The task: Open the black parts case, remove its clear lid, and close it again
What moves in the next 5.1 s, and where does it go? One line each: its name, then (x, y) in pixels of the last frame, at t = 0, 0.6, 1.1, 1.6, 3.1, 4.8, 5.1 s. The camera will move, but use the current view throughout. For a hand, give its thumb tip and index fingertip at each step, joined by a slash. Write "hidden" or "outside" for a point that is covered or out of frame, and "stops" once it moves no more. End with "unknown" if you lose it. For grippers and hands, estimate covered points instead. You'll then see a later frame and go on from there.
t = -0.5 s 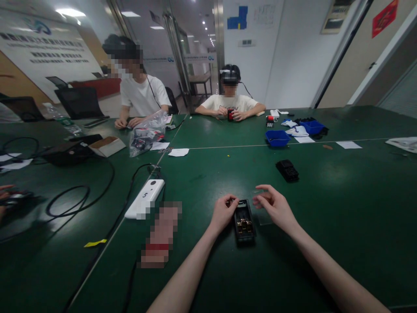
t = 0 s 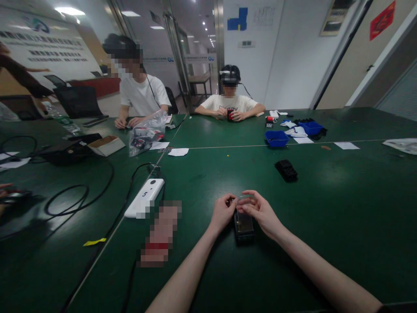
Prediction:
black parts case with copper-colored parts: (244, 222) (244, 221) (244, 221) (244, 219) (318, 199) (325, 201) (325, 201)
black parts case with yellow parts: (286, 170) (286, 170) (286, 170) (286, 170) (286, 170) (237, 208) (237, 215)
right hand: (243, 207)/(244, 194) (243, 209)/(241, 198) (244, 210)/(240, 199) (243, 208)/(240, 197) (315, 201)/(308, 185) (241, 207)/(241, 208) (243, 202)/(241, 204)

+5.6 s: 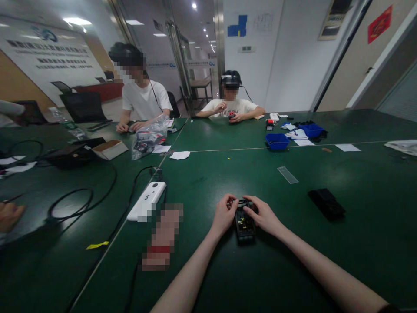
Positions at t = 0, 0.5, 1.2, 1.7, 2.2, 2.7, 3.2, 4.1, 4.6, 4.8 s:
clear plastic lid: (287, 175) (287, 175) (257, 197) (259, 204) (259, 204) (245, 216) (246, 217) (245, 220) (243, 214) (243, 213)
right hand: (245, 208)/(241, 199) (274, 187)/(283, 177) (254, 201)/(255, 196) (256, 204)/(251, 195) (256, 198)/(254, 186) (245, 212)/(244, 198) (245, 212)/(243, 199) (246, 212)/(242, 198) (243, 213)/(238, 199) (244, 214)/(240, 194)

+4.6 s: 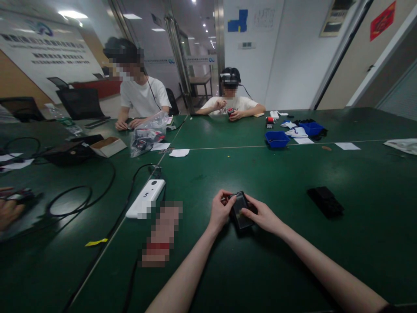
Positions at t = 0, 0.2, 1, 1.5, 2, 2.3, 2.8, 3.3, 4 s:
black parts case with copper-colored parts: (325, 201) (325, 201) (325, 201) (325, 201) (325, 201) (323, 198) (270, 200) (247, 217) (246, 218)
black parts case with yellow parts: (242, 212) (242, 211) (289, 176) (294, 172) stops
right hand: (242, 211)/(237, 196) (242, 211)/(239, 192) (292, 181)/(285, 169) (291, 180)/(287, 172) (301, 183)/(309, 173) (310, 187)/(315, 189) (267, 184)/(260, 185) (248, 199)/(241, 200) (264, 190)/(260, 189)

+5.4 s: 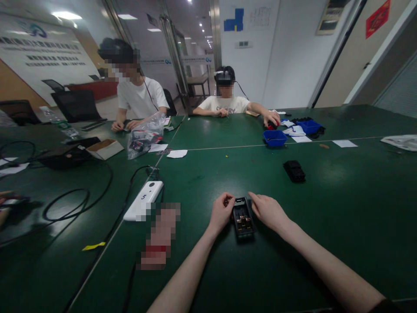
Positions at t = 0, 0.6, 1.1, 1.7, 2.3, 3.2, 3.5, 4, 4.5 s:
black parts case with copper-colored parts: (242, 219) (244, 221) (244, 221) (244, 221) (244, 222) (253, 204) (300, 193) (319, 198) hidden
clear plastic lid: hidden (245, 210) (244, 213) (244, 216) (244, 219) (253, 204) hidden hidden hidden
right hand: (253, 203)/(248, 195) (248, 201)/(248, 189) (244, 206)/(244, 195) (246, 209)/(240, 196) (246, 210)/(240, 198) (253, 201)/(249, 184) (295, 195)/(289, 179) (315, 202)/(307, 187) (292, 171)/(302, 162)

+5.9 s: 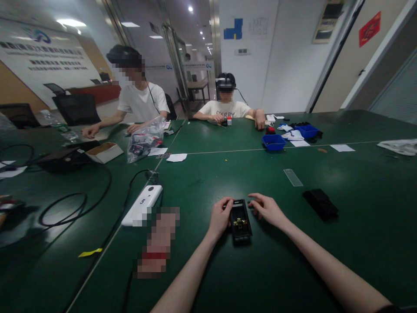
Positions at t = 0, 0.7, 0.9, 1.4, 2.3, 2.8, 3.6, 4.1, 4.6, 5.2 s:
black parts case with yellow parts: (240, 222) (240, 223) (240, 223) (241, 222) (241, 222) (241, 224) (242, 224) (242, 224) (243, 220) (245, 209)
clear plastic lid: (293, 177) (282, 182) (280, 183) (270, 189) (260, 196) (242, 216) (242, 220) (242, 221) (243, 219) (245, 209)
right hand: (251, 202)/(246, 197) (273, 189)/(278, 182) (270, 191)/(275, 180) (263, 195)/(265, 184) (263, 194)/(255, 184) (243, 209)/(242, 197) (242, 211)/(236, 198) (244, 212)/(237, 202) (243, 209)/(239, 199) (245, 205)/(243, 188)

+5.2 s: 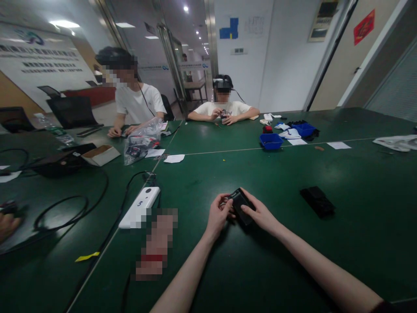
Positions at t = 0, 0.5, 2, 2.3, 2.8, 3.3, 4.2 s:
black parts case with copper-colored parts: (317, 201) (317, 201) (287, 191) (245, 215) (242, 226) stops
black parts case with yellow parts: (243, 209) (282, 175) (289, 174) stops
clear plastic lid: hidden hidden hidden (316, 203) (316, 203) (305, 206) (249, 211)
left hand: (233, 200)/(231, 197) (232, 199)/(234, 201) (235, 201)/(236, 204) (234, 201)/(236, 199) (236, 203)/(235, 208) stops
right hand: (243, 204)/(241, 188) (285, 177)/(280, 170) (283, 184)/(284, 175) (248, 200)/(241, 197) (267, 194)/(265, 194) (287, 194)/(287, 194) (247, 202)/(245, 194)

